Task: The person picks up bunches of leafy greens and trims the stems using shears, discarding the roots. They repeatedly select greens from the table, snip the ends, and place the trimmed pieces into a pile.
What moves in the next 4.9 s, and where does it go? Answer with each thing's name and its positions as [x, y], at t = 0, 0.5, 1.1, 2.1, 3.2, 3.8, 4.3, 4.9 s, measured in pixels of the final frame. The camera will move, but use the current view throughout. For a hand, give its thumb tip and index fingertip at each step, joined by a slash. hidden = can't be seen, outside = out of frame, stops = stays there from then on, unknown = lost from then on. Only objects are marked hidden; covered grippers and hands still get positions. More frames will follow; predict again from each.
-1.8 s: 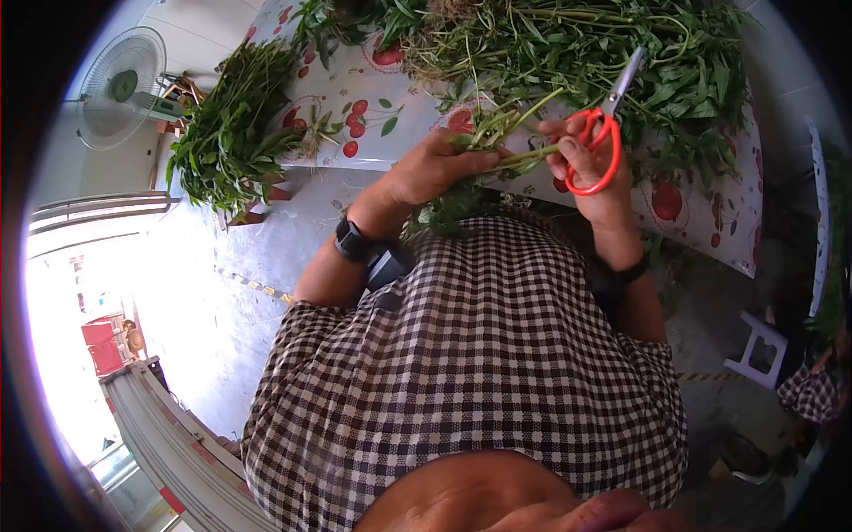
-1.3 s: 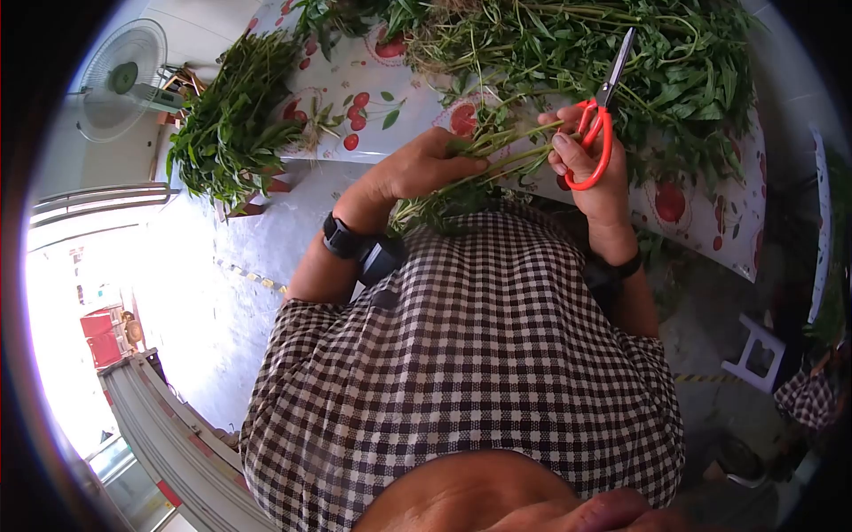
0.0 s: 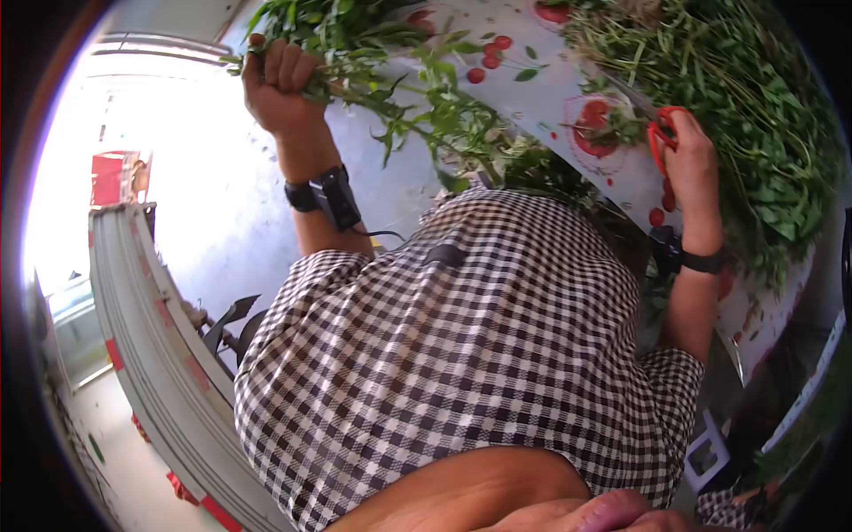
red-handled shears: [652, 117] [663, 118] [723, 123] [714, 145] [633, 146] [616, 67] [662, 78] [705, 95]
bunch of leafy greens: [373, 90] [323, 60] [484, 38] [445, 23] [432, 22] [394, 17] [584, 65] [469, 32]
left hand: [251, 51]/[253, 44] [173, 85]/[168, 95] outside/[389, 8] outside/[346, 9] [289, 16]/[317, 37] [242, 32]/[275, 50] [602, 38]/[643, 35] outside
right hand: [661, 133]/[667, 115] [669, 135]/[673, 116] [702, 140]/[710, 122] [697, 158]/[681, 145] [617, 164]/[626, 162] [617, 89]/[629, 75] [610, 71]/[629, 57] [673, 101]/[656, 101]

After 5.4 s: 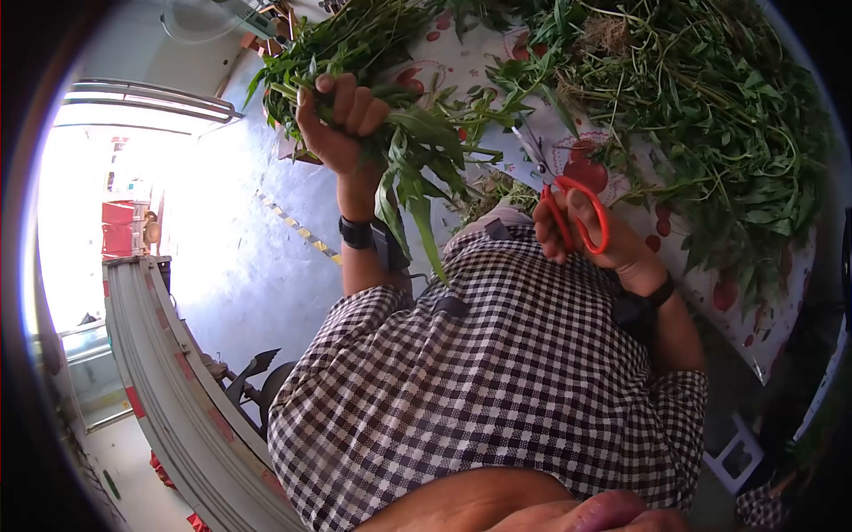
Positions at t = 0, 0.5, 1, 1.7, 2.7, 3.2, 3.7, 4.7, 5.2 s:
red-handled shears: [552, 184] [540, 159] [579, 167] [583, 89] [731, 198] [710, 148] [725, 193] [721, 172] [704, 209]
bunch of leafy greens: [399, 136] [392, 137] [374, 149] [485, 139] [417, 166] [489, 192] [583, 211] [553, 188] [587, 197]
left hand: [298, 91]/[320, 92] [298, 97]/[315, 93] [283, 110]/[298, 119] [488, 102]/[510, 97] [370, 86]/[388, 118] [496, 137]/[516, 150] [630, 160]/[652, 173] [579, 120]/[592, 153] [636, 157]/[634, 182]
right hand: [574, 189]/[542, 218] [544, 167]/[539, 202] [573, 187]/[577, 184] [542, 126]/[551, 120] [716, 195]/[726, 184] [708, 165]/[717, 156] [705, 197]/[729, 192] [701, 176]/[698, 170] [691, 225]/[690, 216]

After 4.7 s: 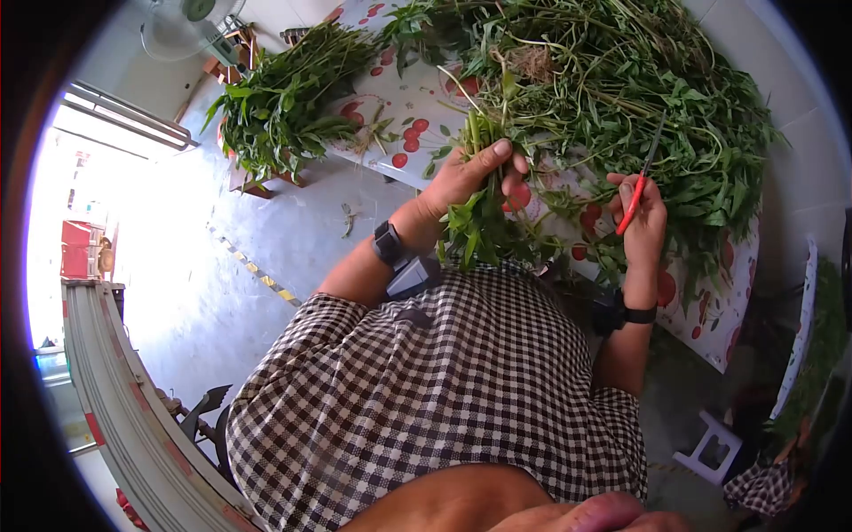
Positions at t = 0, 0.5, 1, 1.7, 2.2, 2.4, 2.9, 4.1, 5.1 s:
red-handled shears: [643, 176] [625, 207] [613, 214] [667, 263] [628, 232] [578, 200] [676, 128] [669, 190] [581, 221]
bunch of leafy greens: [482, 202] [513, 208] [528, 214] [468, 189] [426, 200] [422, 205] [391, 194] [411, 165] [432, 186]
left hand: [504, 140]/[517, 169] [555, 167]/[556, 191] [576, 186]/[570, 205] [465, 107]/[488, 115] [408, 114]/[418, 118] [407, 122]/[414, 127] [347, 122]/[367, 125] [351, 93]/[368, 85] [432, 116]/[456, 114]
right hand: [624, 182]/[621, 177] [612, 222]/[614, 217] [604, 222]/[604, 240] [649, 262]/[640, 262] [614, 229]/[623, 219] [587, 199]/[589, 183] [644, 132]/[651, 135] [656, 192]/[652, 186] [596, 277]/[551, 227]

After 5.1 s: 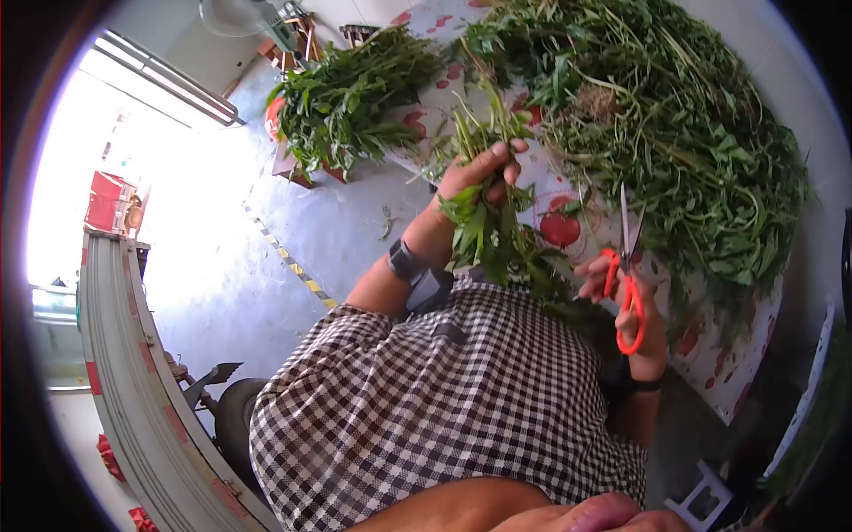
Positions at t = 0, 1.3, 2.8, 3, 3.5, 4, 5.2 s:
red-handled shears: [626, 266] [631, 213] [601, 296] [599, 291] [577, 284] [558, 274] [584, 260]
bunch of leafy greens: [490, 210] [512, 226] [417, 161] [427, 166] [437, 171] [467, 191] [484, 206]
left hand: [501, 143]/[522, 144] [547, 186]/[548, 190] [355, 88]/[369, 88] [360, 96]/[375, 98] [389, 111]/[402, 101] [426, 127]/[434, 111] [468, 153]/[481, 144]
right hand: [633, 321]/[596, 267] [622, 225]/[625, 226] [623, 311]/[580, 316] [617, 305]/[576, 312] [592, 295]/[560, 309] [573, 280]/[542, 300] [578, 274]/[568, 284]

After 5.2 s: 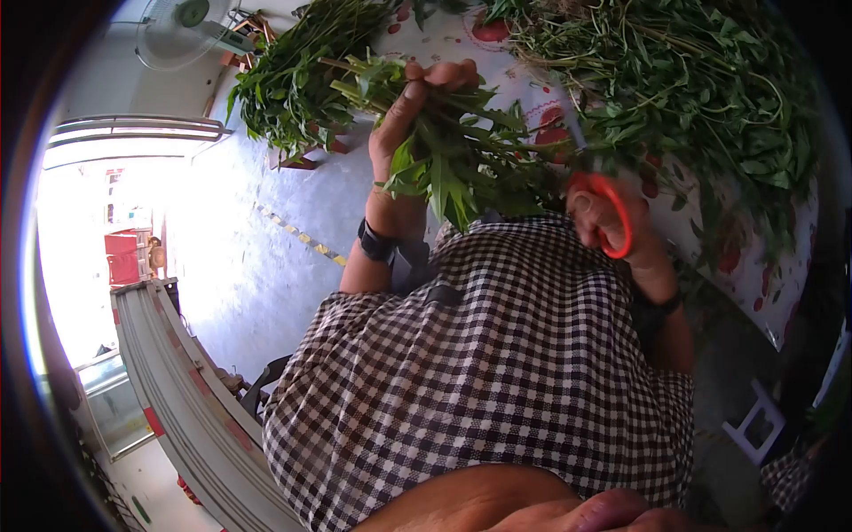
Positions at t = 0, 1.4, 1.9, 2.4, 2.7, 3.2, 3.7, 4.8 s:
red-handled shears: [588, 176] [589, 135] [600, 125] [685, 132] [676, 124] [636, 99] [596, 51] [778, 209]
bunch of leafy greens: [446, 140] [456, 147] [504, 146] [424, 142] [371, 164] [331, 200] [389, 187] [516, 157]
left hand: [408, 86]/[420, 72] [408, 79]/[431, 57] [519, 101]/[540, 76] [342, 71]/[365, 70] [281, 100]/[293, 97] [258, 137]/[272, 137] [384, 120]/[404, 128] [556, 120]/[574, 108]
right hand: [584, 195]/[577, 207] [601, 144]/[603, 128] [586, 123]/[590, 106] [670, 136]/[670, 124] [664, 136]/[666, 124] [625, 118]/[636, 101] [622, 62]/[621, 50] [736, 191]/[760, 180]

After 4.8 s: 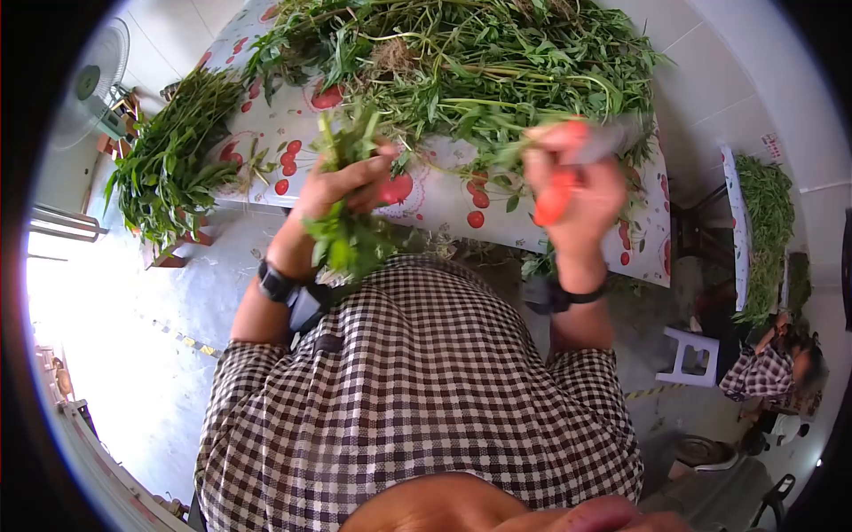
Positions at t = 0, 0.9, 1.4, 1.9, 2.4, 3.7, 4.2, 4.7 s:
red-handled shears: [575, 157] [565, 122] [572, 107] [640, 127] [631, 129] [469, 116] hidden hidden
bunch of leafy greens: [349, 199] [416, 185] [392, 166] [340, 156] [376, 123] [439, 42] hidden hidden
left hand: [375, 160]/[390, 148] [450, 123]/[459, 112] [400, 84]/[411, 77] [314, 71]/[332, 58] [402, 29]/[412, 32] outside unknown
right hand: [533, 162]/[549, 143] [542, 127]/[539, 120] [569, 117]/[578, 108] [618, 131]/[623, 120] [621, 136]/[628, 132] [483, 119]/[487, 108] unknown

